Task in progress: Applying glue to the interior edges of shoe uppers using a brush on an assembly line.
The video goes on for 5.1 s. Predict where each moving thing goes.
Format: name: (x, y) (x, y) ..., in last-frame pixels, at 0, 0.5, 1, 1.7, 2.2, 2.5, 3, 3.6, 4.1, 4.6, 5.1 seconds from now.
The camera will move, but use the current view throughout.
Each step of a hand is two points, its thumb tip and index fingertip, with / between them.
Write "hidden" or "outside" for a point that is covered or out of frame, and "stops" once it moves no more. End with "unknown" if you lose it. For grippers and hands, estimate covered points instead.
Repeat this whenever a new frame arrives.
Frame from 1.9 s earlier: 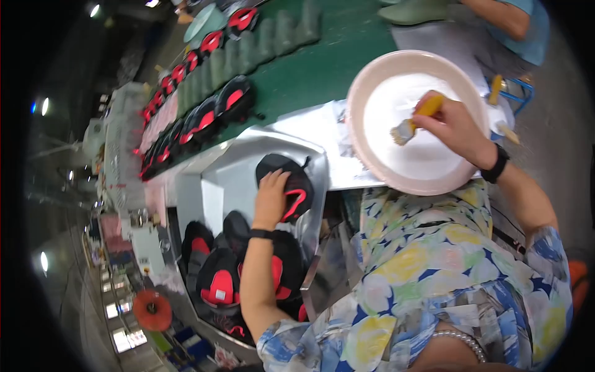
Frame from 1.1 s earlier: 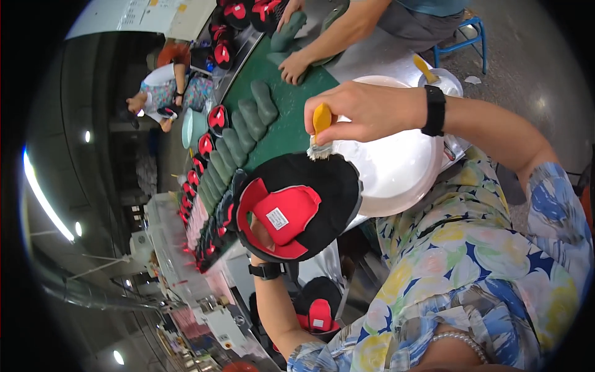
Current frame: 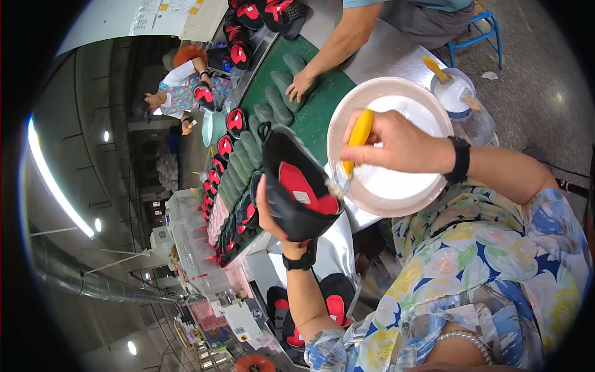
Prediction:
yellow-handled glue brush: (351, 155) (313, 191) (324, 175) (345, 216) (352, 133) (362, 121) (367, 127) (391, 137) (400, 130) (408, 126) (411, 123)
black shoe upper with red lining: (297, 186) (349, 242) (325, 223) (304, 208) (278, 191) (275, 182) (259, 194) stops
left hand: (293, 193)/(261, 177) (302, 218)/(299, 193) (278, 217)/(273, 196) (273, 215)/(272, 199) (273, 206)/(274, 196) (288, 191)/(287, 191) (296, 181)/(291, 178) (369, 184)/(366, 179) (374, 181)/(371, 177) (377, 170)/(375, 163) (381, 164)/(380, 156)
right hand: (346, 161)/(352, 147) (321, 206)/(316, 191) (333, 190)/(333, 173) (354, 225)/(348, 216) (352, 110)/(353, 117) (368, 101)/(365, 109) (372, 108)/(368, 117) (390, 115)/(380, 126) (400, 107)/(388, 119) (414, 99)/(401, 106) (423, 93)/(410, 99)

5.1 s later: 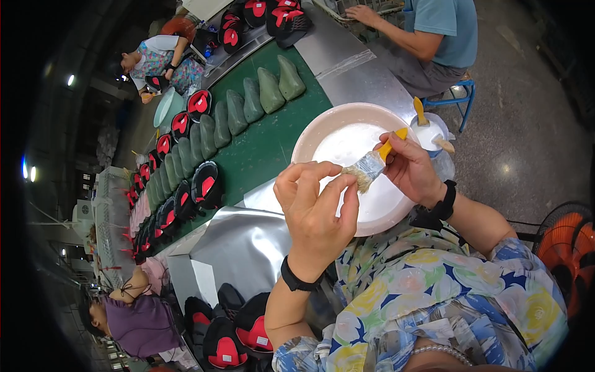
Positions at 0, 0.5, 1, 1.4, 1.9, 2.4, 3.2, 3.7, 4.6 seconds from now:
yellow-handled glue brush: (377, 158) (385, 142) (379, 150) (344, 181) (343, 164) (317, 200) (320, 146) (317, 179) (279, 191)
black shoe upper with red lining: hidden hidden (259, 321) (243, 247) (251, 253) (234, 259) (260, 207) (263, 189) (297, 247)
left hand: (346, 187)/(351, 179) (251, 181)/(251, 179) (253, 319)/(240, 307) (251, 248)/(233, 239) (246, 283)/(250, 256) (220, 256)/(219, 244) (234, 212)/(231, 191) (239, 200)/(225, 181) (262, 225)/(259, 202)
right hand: (397, 134)/(382, 137) (405, 124)/(391, 126) (389, 133)/(374, 134) (350, 158)/(346, 164) (339, 161)/(342, 159) (314, 210)/(317, 198) (312, 154)/(327, 142) (311, 173)/(322, 173) (284, 207)/(282, 194)

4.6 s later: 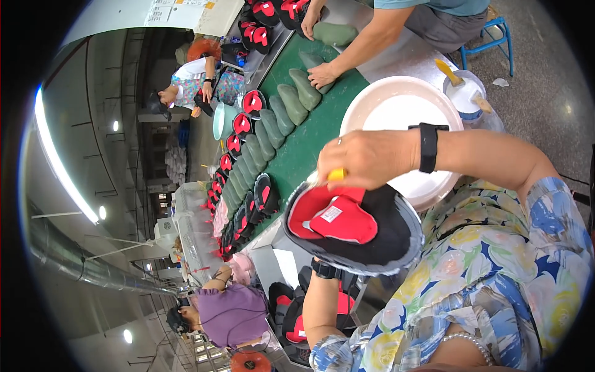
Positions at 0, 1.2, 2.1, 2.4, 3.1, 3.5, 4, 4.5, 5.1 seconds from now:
yellow-handled glue brush: (327, 176) (353, 194) (410, 118) (411, 134) (391, 173) (396, 165) (389, 140) (374, 134) (362, 121)
black shoe upper with red lining: (353, 226) (279, 199) (248, 207) (257, 203) stops
black shoe upper with red lining: hidden hidden hidden (313, 290) (334, 256) (341, 243) (345, 243) (318, 235) (315, 187)
left hand: (323, 209)/(318, 187) (293, 205)/(287, 192) (276, 200)/(280, 196) (315, 299)/(297, 301) (311, 232)/(309, 229) (309, 217)/(310, 207) (350, 264)/(345, 234) (292, 233)/(284, 221) (287, 199)/(278, 187)
right hand: (335, 190)/(331, 178) (358, 203)/(353, 193) (408, 108)/(408, 105) (411, 123)/(409, 120) (394, 164)/(388, 157) (397, 157)/(394, 150) (386, 142)/(388, 137) (372, 139)/(370, 128) (353, 123)/(368, 112)

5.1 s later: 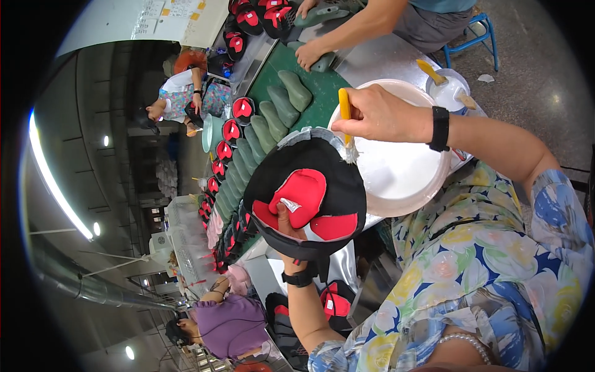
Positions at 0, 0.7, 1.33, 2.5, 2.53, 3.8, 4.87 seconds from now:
yellow-handled glue brush: (347, 126) (352, 153) (323, 181) (349, 221) (348, 213) (387, 111) (403, 149)
black shoe upper with red lining: (305, 193) (292, 185) (331, 230) (293, 204) (294, 205) (264, 193) (259, 200)
left hand: (278, 207)/(269, 196) (277, 203)/(254, 197) (309, 216)/(311, 199) (275, 219)/(262, 209) (273, 220)/(263, 209) (279, 204)/(275, 203) (281, 272)/(276, 271)
right hand: (338, 128)/(353, 116) (345, 151)/(356, 145) (329, 195)/(328, 182) (354, 222)/(351, 210) (354, 214)/(351, 203) (385, 98)/(385, 97) (403, 141)/(398, 137)

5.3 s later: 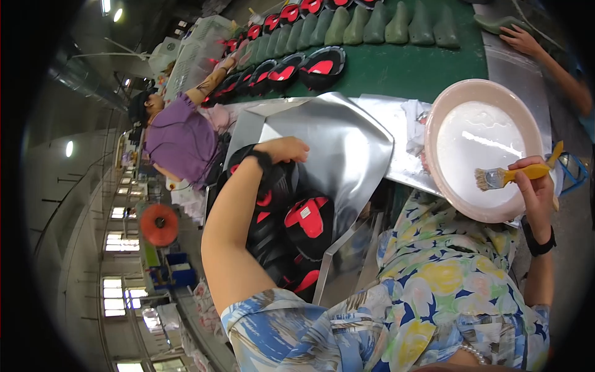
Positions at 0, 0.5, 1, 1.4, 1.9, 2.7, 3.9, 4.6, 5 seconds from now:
yellow-handled glue brush: (510, 176) (504, 161) (514, 173) (505, 152) (466, 155) (522, 113) (478, 155) (500, 122) (506, 128)
black shoe upper with red lining: hidden (291, 217) (338, 126) (332, 131) (320, 107) (435, 108) (419, 198) (434, 171) (435, 156)
black shoe upper with red lining: hidden hidden (356, 137) (368, 147) (345, 141) stops
left hand: (300, 154)/(306, 149) (285, 239)/(277, 207) (323, 128)/(321, 118) (362, 160)/(380, 133) (287, 100)/(294, 88) (397, 96)/(399, 88) (421, 158)/(427, 153) (412, 140)/(418, 129) (411, 118)/(414, 108)
right hand: (520, 174)/(518, 167) (513, 157)/(511, 150) (521, 173)/(521, 166) (506, 150)/(508, 146) (462, 164)/(465, 152) (521, 113)/(527, 120) (476, 171)/(480, 156) (494, 135)/(504, 127) (499, 133)/(505, 126)

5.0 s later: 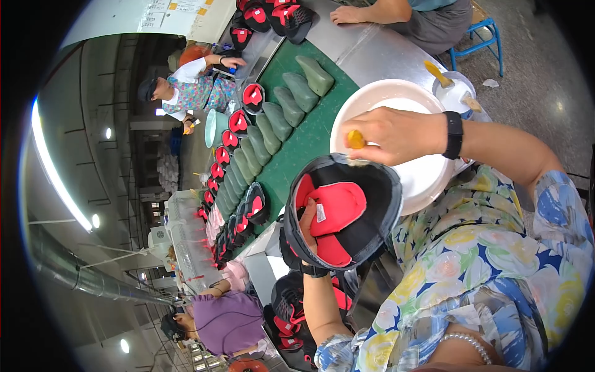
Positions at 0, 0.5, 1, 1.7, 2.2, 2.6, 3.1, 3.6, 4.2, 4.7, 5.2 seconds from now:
yellow-handled glue brush: (355, 145) (367, 157) (381, 125) (375, 159) (389, 163) (396, 158) (372, 178) (350, 131) (363, 137) (359, 144) (327, 185)
black shoe upper with red lining: (342, 211) (305, 193) (259, 186) (261, 196) stops
black shoe upper with red lining: (318, 230) (318, 230) (318, 230) (310, 235) (289, 242) (315, 255) (273, 257) (331, 205) (310, 183) (308, 188) (373, 226)
black shoe upper with red lining: hidden hidden hidden (287, 249) (274, 231) (295, 244) stops
left hand: (310, 202)/(309, 193) (289, 208)/(283, 197) (259, 200)/(257, 197) (331, 221)/(299, 219) (290, 270)/(290, 260) (323, 273)/(314, 250) (274, 261)/(263, 249) (299, 210)/(295, 195) (302, 211)/(290, 199) (298, 196)/(282, 178) (337, 205)/(331, 186)
right hand: (353, 157)/(354, 144) (368, 163)/(365, 153) (385, 119)/(383, 114) (375, 155)/(373, 150) (390, 161)/(388, 155) (395, 153)/(395, 148) (374, 186)/(374, 176) (352, 137)/(353, 125) (354, 134)/(368, 131) (353, 142)/(358, 134) (335, 200)/(330, 187)

